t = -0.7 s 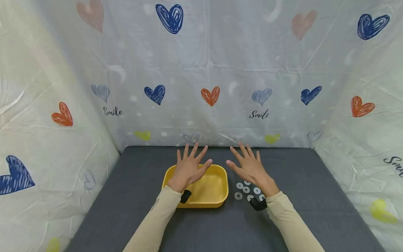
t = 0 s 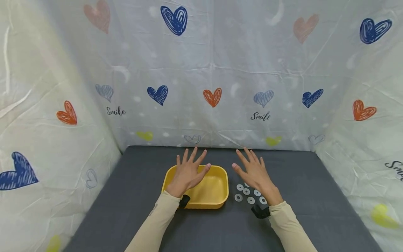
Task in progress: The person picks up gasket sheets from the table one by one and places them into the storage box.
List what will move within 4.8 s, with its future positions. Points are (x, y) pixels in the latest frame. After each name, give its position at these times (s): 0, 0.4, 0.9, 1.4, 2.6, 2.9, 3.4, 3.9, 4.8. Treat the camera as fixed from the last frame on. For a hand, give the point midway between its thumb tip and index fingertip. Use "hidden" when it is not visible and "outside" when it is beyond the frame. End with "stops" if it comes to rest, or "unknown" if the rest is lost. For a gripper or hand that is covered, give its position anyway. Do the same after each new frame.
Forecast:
left hand: (196, 156) (188, 155) (171, 160) (157, 167) (155, 176) stops
right hand: (222, 156) (231, 160) (246, 164) (253, 169) (256, 187) (256, 188) (256, 190) (258, 191) (254, 185)

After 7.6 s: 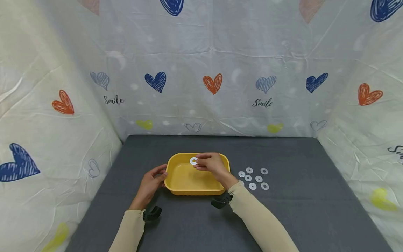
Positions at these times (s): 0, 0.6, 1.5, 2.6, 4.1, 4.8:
silver ring gasket: (194, 161) (181, 166) (180, 169) stops
right hand: (185, 158) (173, 163) (172, 165) (180, 161) (232, 158) (249, 160)

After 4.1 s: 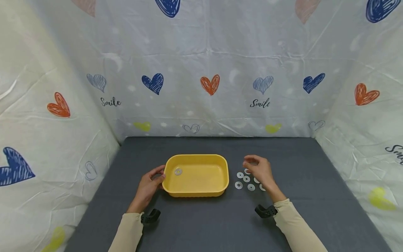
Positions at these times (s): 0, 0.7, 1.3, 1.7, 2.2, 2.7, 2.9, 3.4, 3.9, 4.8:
silver ring gasket: (262, 172) (262, 172) (262, 172) (262, 172) (262, 171) (263, 172) (263, 172) (262, 170) (253, 164) (236, 162)
right hand: (231, 159) (247, 161) (249, 166) (249, 168) (249, 169) (250, 170) (251, 170) (250, 167) (242, 160) (224, 159)

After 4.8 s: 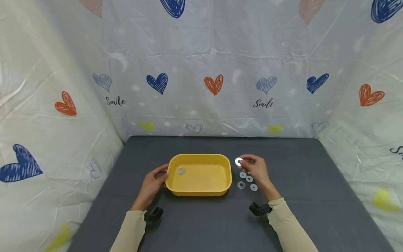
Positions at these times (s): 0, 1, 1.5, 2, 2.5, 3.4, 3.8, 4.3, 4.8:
silver ring gasket: (239, 162) (218, 162) (206, 164) (196, 164) (189, 163) (189, 169) stops
right hand: (227, 158) (207, 159) (196, 160) (186, 160) (180, 160) (179, 164) (180, 164) (180, 163) (183, 159)

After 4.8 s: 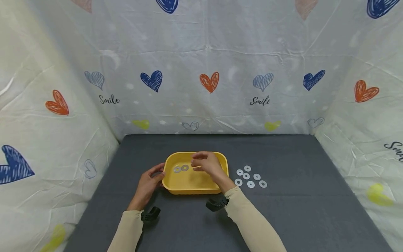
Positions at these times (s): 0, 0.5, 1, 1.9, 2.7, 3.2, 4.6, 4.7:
right hand: (180, 158) (192, 153) (214, 151) (238, 158) (243, 168) (243, 171) stops

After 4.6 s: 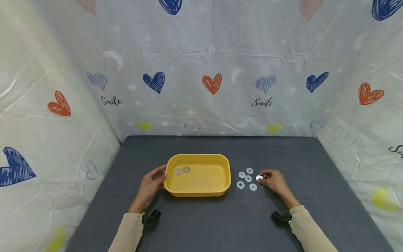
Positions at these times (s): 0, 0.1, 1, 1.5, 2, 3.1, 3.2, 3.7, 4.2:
silver ring gasket: (259, 178) (260, 178) (260, 177) (261, 176) (263, 175) (253, 173) (251, 173) (243, 171) (231, 169)
right hand: (245, 176) (246, 176) (248, 174) (248, 173) (250, 171) (239, 169) (238, 169) (231, 168) (219, 165)

